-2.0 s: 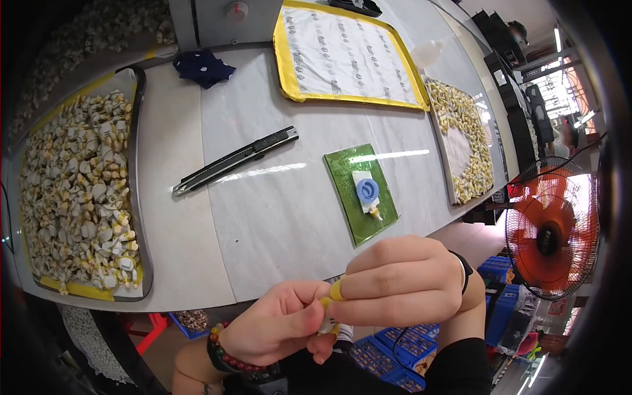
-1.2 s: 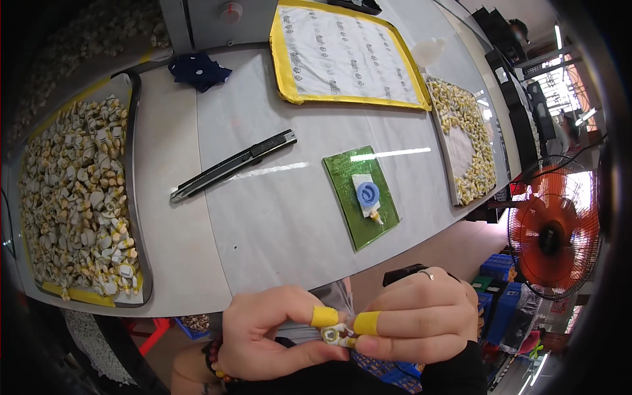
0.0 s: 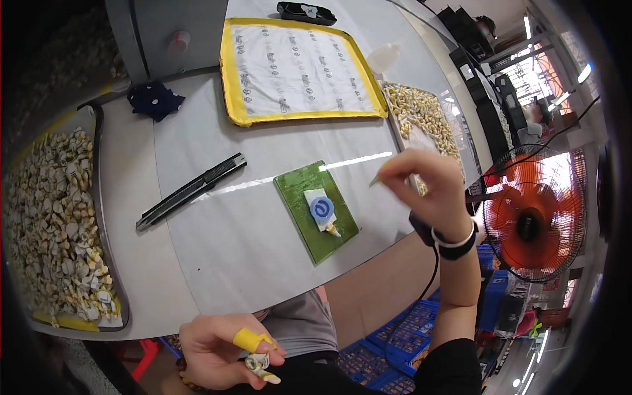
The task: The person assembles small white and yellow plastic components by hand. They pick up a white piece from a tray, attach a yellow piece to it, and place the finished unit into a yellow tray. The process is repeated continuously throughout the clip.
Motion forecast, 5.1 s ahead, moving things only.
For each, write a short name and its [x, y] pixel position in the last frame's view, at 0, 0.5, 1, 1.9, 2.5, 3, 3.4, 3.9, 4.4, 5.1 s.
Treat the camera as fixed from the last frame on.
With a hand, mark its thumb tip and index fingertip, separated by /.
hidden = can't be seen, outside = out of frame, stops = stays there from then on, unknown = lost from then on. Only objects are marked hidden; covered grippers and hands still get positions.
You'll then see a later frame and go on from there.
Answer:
white and yellow plastic figurine body: [259, 365] [256, 368] [269, 363] [299, 365] [293, 354] [290, 359] [297, 360] [326, 369] [331, 365] [297, 367]
small yellow and white plastic limb piece: [375, 181] [322, 211] [332, 213] [305, 357] [301, 348] [299, 366] [308, 367] hidden hidden hidden
left hand: [264, 385]/[261, 341] [255, 382]/[244, 341] [289, 375]/[260, 346] [307, 373]/[290, 354] [300, 348]/[279, 330] [293, 366]/[293, 345] [304, 370]/[297, 348] [322, 380]/[304, 360] [327, 375]/[307, 361] [275, 368]/[265, 349]
right hand: [387, 182]/[383, 174] [342, 219]/[338, 208] [351, 219]/[348, 212] [308, 353]/[320, 352] [303, 346]/[311, 345] [304, 364]/[298, 354] [302, 363]/[302, 356] [328, 373]/[324, 360] [331, 370]/[325, 353] [331, 366]/[340, 348]

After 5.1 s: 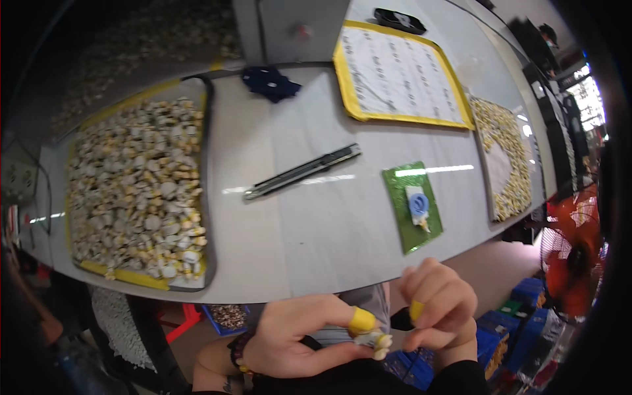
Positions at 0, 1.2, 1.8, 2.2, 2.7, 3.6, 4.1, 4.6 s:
left hand: [352, 341]/[350, 320] [91, 183]/[88, 157] [78, 158]/[81, 147] [79, 138]/[84, 131] [125, 262]/[97, 195] [119, 209]/[102, 160] [151, 170]/[146, 124] [195, 158]/[193, 119]
right hand: [400, 346]/[415, 327] [459, 264]/[458, 256] [463, 264]/[463, 255] [466, 262]/[464, 255] [470, 257]/[468, 252] [465, 264]/[464, 258] [468, 268]/[465, 262] [467, 271]/[466, 264]

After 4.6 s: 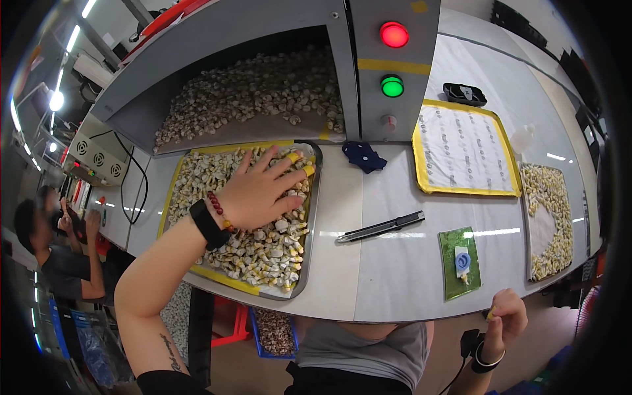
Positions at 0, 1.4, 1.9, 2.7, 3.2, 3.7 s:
left hand: [297, 203]/[297, 172] [299, 275]/[310, 228] [212, 168]/[206, 143] [188, 214]/[186, 187] [176, 219]/[172, 200] [181, 226]/[174, 202]

